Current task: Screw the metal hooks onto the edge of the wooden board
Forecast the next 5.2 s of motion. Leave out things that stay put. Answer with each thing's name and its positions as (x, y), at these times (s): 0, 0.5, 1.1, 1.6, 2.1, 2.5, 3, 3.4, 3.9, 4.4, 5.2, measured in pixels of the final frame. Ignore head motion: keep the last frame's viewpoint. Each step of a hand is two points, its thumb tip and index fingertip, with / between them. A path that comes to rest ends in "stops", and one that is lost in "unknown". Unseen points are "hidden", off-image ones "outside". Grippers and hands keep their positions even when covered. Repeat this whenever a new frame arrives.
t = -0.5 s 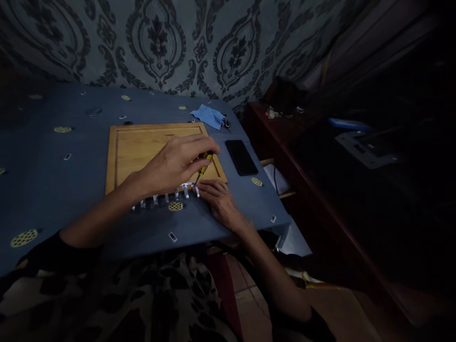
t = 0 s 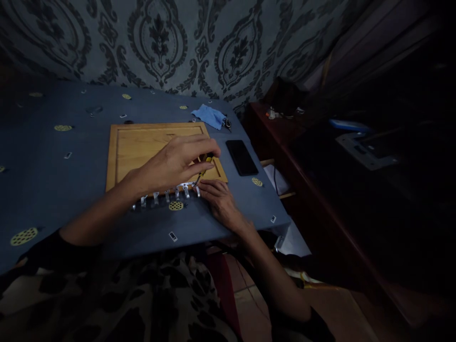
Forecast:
left hand: (212, 162)/(218, 160) (208, 154)/(217, 151) (207, 157)/(216, 157) (210, 159)/(217, 158) (209, 160)/(219, 148) (209, 161)/(219, 152) (209, 158)/(218, 151) (210, 159)/(217, 156) (212, 161)/(217, 158) (216, 164)/(216, 161) (215, 163)/(222, 157)

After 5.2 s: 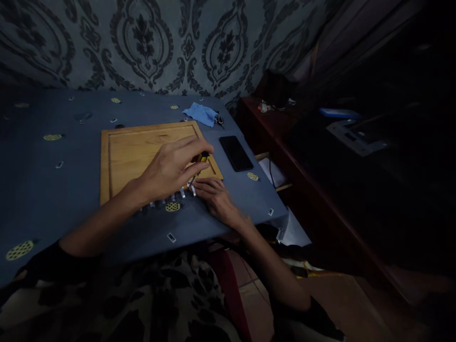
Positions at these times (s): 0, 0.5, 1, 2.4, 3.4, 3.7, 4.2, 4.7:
left hand: (206, 162)/(213, 155) (201, 157)/(212, 152) (202, 159)/(211, 154) (200, 154)/(209, 149) (201, 157)/(209, 153) (205, 159)/(208, 156) (199, 158)/(211, 150) (198, 154)/(212, 150)

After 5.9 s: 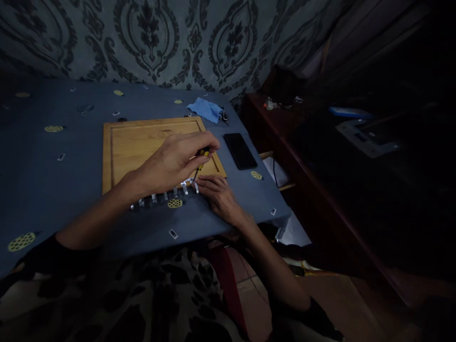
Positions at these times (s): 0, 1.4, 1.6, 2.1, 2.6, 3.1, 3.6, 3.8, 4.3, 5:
left hand: (205, 156)/(216, 155) (203, 148)/(217, 144) (203, 151)/(215, 149) (206, 154)/(214, 152) (208, 158)/(219, 154) (204, 156)/(218, 152) (207, 156)/(215, 152) (206, 155)/(215, 152) (208, 159)/(218, 156) (207, 160)/(218, 163)

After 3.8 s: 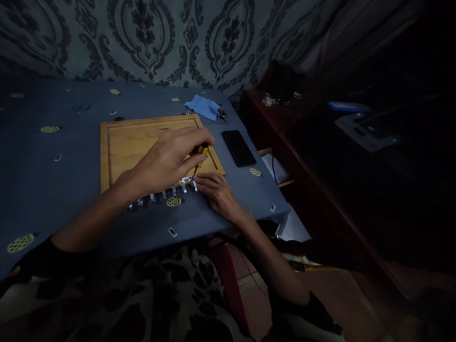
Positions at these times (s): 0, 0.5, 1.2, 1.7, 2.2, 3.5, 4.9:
left hand: (203, 153)/(213, 149) (206, 157)/(216, 153) (204, 158)/(215, 160) (202, 153)/(213, 151) (201, 154)/(214, 150) (205, 153)/(213, 148) (203, 155)/(214, 152)

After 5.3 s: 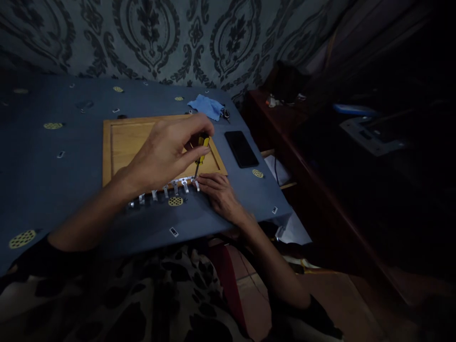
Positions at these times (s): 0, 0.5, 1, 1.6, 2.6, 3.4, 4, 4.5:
left hand: (207, 149)/(213, 144) (208, 154)/(213, 150) (207, 154)/(213, 152) (204, 155)/(217, 152) (208, 151)/(219, 148) (209, 153)/(217, 150) (214, 156)/(218, 151) (208, 155)/(219, 155)

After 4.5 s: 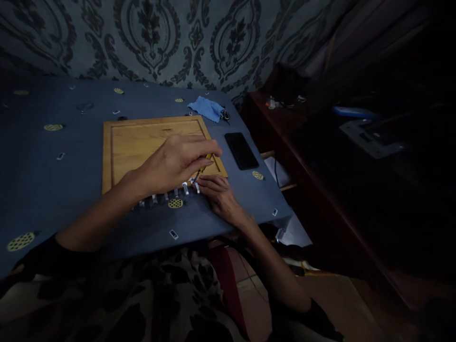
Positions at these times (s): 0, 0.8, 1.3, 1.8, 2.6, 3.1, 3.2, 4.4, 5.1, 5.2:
yellow and black screwdriver: (204, 164) (200, 158) (200, 160) (200, 161) (204, 163) (201, 154) (200, 154) (202, 161) stops
left hand: (209, 158)/(220, 158) (209, 153)/(213, 148) (210, 155)/(212, 151) (209, 157)/(213, 153) (213, 158)/(219, 153) (207, 148)/(216, 142) (206, 149)/(215, 143) (210, 157)/(218, 152) stops

